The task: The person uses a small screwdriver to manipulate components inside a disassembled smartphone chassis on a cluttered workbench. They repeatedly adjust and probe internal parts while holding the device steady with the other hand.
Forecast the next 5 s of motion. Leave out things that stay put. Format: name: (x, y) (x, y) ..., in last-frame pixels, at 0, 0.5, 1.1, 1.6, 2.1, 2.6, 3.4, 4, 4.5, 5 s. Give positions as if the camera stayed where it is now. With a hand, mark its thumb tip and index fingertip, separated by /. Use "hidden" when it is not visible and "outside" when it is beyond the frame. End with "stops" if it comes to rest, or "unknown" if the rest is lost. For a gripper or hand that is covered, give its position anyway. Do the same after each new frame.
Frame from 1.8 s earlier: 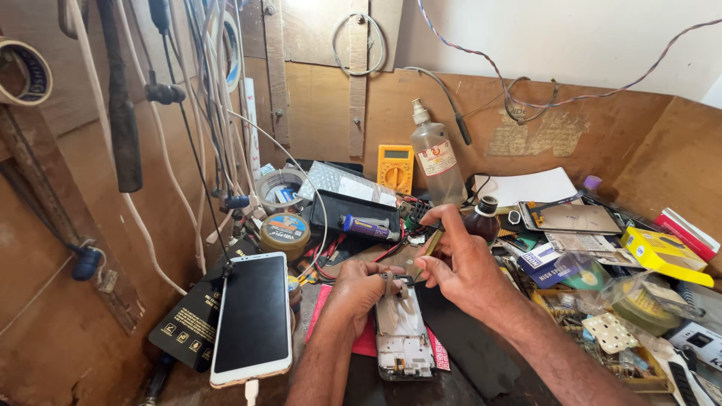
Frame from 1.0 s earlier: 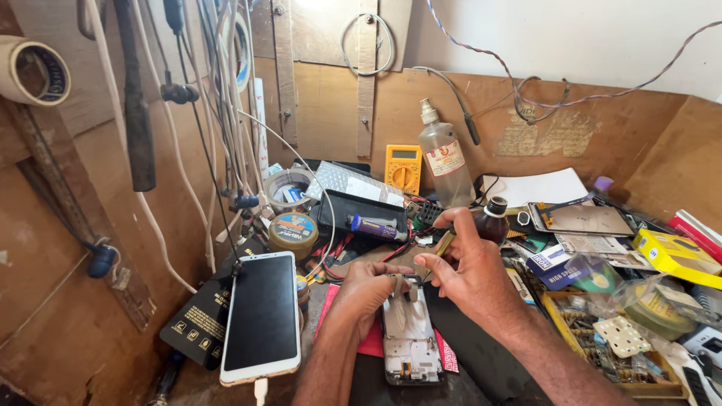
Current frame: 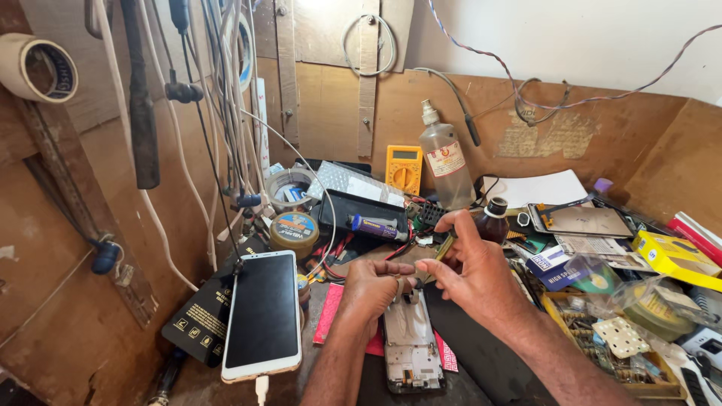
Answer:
disassembled smartphone chassis: (411, 339) (410, 340) (411, 340) (413, 339) (410, 339) (413, 334) (411, 331) (411, 314) (399, 304) (404, 317)
small gold screwdriver: (440, 255) (441, 252) (435, 261) (437, 259) (438, 258) (434, 250) (440, 254) (483, 248) (491, 257) (475, 283)
left hand: (414, 285)/(412, 272) (415, 286)/(412, 272) (416, 284)/(413, 270) (417, 286)/(412, 272) (415, 285)/(412, 271) (409, 292)/(411, 269) (402, 297)/(407, 267) (398, 287)/(404, 261) (399, 276)/(404, 264) (406, 283)/(410, 259)
right hand: (426, 265)/(439, 230) (423, 258)/(434, 228) (426, 265)/(441, 251) (430, 263)/(446, 250) (438, 267)/(438, 252) (424, 266)/(428, 243) (440, 259)/(439, 251) (482, 244)/(495, 249) (493, 234)/(487, 243) (442, 269)/(452, 289)

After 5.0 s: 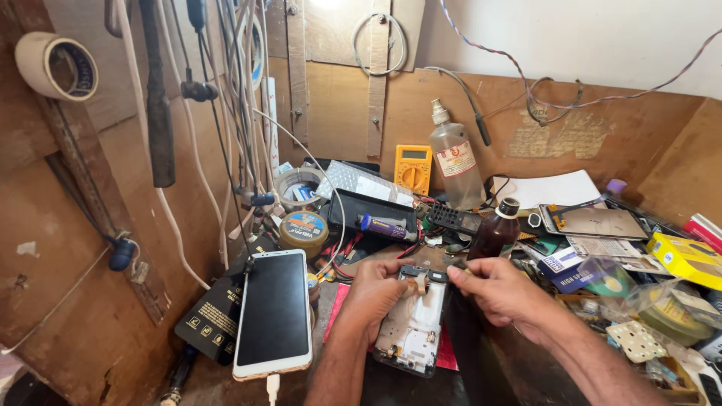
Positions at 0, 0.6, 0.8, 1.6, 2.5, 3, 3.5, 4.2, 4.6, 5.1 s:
disassembled smartphone chassis: (413, 319) (412, 325) (415, 324) (415, 326) (411, 331) (422, 333) stops
small gold screwdriver: (485, 286) (479, 287) (478, 287) (485, 303) (474, 295) (490, 271) (476, 250) (468, 259) (466, 259) (461, 256)
left hand: (415, 286)/(419, 262) (417, 288)/(423, 264) (417, 284)/(422, 273) (419, 288)/(423, 266) (427, 286)/(425, 281) stops
right hand: (452, 271)/(461, 292) (447, 280)/(465, 290) (447, 279)/(464, 291) (450, 276)/(466, 295) (439, 284)/(445, 300) (470, 263)/(460, 251) (472, 252)/(478, 239) (463, 266)/(479, 226) (459, 267)/(472, 228) (446, 261)/(464, 244)

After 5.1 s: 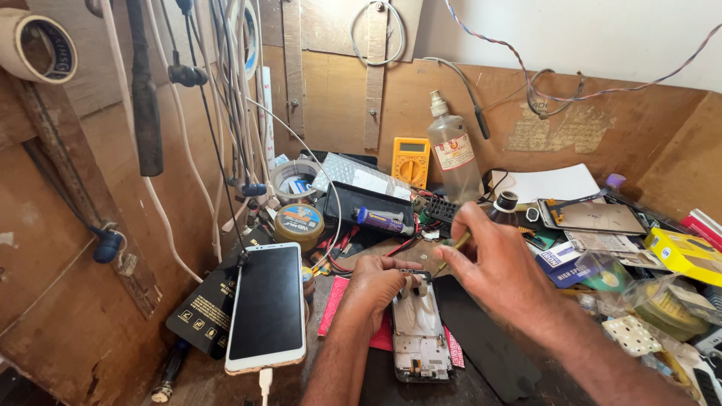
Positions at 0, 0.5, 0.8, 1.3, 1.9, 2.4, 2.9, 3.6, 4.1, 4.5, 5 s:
disassembled smartphone chassis: (420, 328) (419, 329) (423, 330) (420, 329) (420, 330) (420, 330) (419, 332) (415, 332) (409, 305) (400, 298) (411, 305)
small gold screwdriver: (456, 248) (449, 256) (448, 254) (455, 246) (455, 249) (453, 248) (452, 252) (446, 262) (490, 256) (496, 286) hidden
left hand: (416, 283)/(421, 269) (416, 283)/(422, 268) (419, 282)/(424, 270) (420, 286)/(425, 269) (419, 284)/(424, 268) (422, 278)/(420, 267) (420, 280)/(412, 256) (415, 285)/(411, 258) (405, 265)/(412, 264) (400, 263)/(409, 268) (411, 254)/(417, 261)
right hand: (441, 253)/(459, 236) (440, 261)/(460, 247) (434, 253)/(450, 240) (439, 260)/(446, 242) (440, 257)/(447, 244) (445, 264)/(450, 248) (450, 265)/(449, 247) (438, 266)/(453, 253) (492, 251)/(503, 264) (496, 280)/(497, 291) (488, 293)/(500, 288)

